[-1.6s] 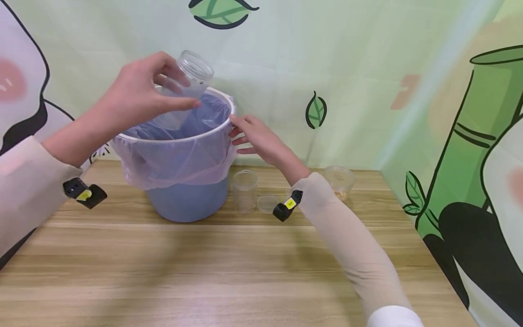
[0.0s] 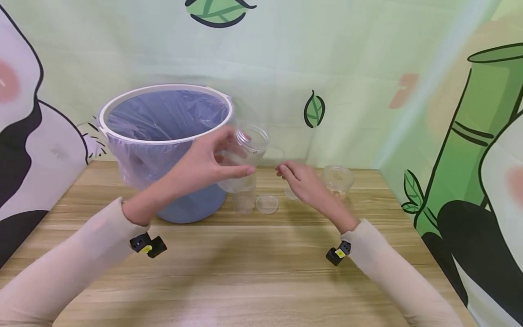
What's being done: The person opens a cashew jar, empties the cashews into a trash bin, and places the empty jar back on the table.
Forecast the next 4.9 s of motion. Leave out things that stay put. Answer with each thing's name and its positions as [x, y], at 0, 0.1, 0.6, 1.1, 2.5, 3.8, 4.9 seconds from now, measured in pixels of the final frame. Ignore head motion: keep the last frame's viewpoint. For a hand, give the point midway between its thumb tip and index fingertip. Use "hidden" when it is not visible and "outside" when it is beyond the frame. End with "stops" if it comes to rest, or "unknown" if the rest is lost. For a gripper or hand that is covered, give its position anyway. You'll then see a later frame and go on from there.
narrow clear plastic jar: [244, 157] [246, 160] [256, 167] [271, 174] [292, 188] stops
left hand: [251, 157] [252, 160] [261, 168] [274, 175] [292, 184] [290, 184] [316, 181]
right hand: [274, 168] [274, 170] [281, 180] [290, 188] [335, 213] [338, 208] [343, 179]

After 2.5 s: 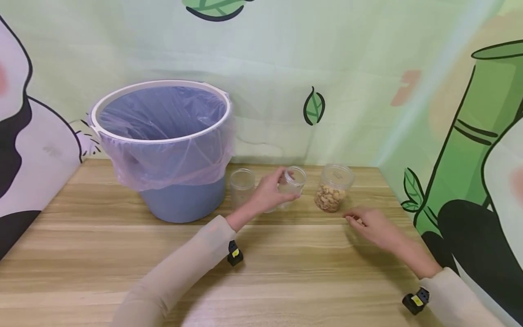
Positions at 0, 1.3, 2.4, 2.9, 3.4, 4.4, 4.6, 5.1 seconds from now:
left hand: [291, 183] [289, 182] [316, 180] [322, 184] [329, 179] [328, 183] stops
right hand: [335, 212] [338, 207] [343, 177] [336, 166] [328, 160] [318, 172] stops

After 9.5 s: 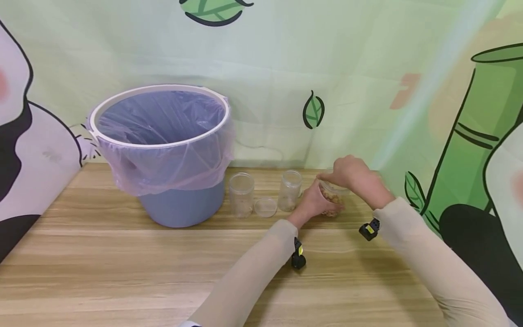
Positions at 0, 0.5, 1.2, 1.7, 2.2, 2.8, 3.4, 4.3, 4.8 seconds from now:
wide clear jar of cashews: [333, 193] [333, 193] [332, 193] [332, 193] [333, 192] [333, 193] [334, 192] [334, 195] [339, 204]
wide clear jar lid: [334, 180] [334, 177] [335, 177] [351, 170] [360, 177] [358, 196] [358, 206] [359, 206] hidden
left hand: [327, 190] [327, 193] [327, 192] [327, 193] [327, 193] [327, 193] [327, 193] [327, 193] [330, 203]
right hand: [321, 181] [319, 178] [326, 182] [333, 170] [343, 175] [350, 191] [347, 202] [348, 205] [347, 207]

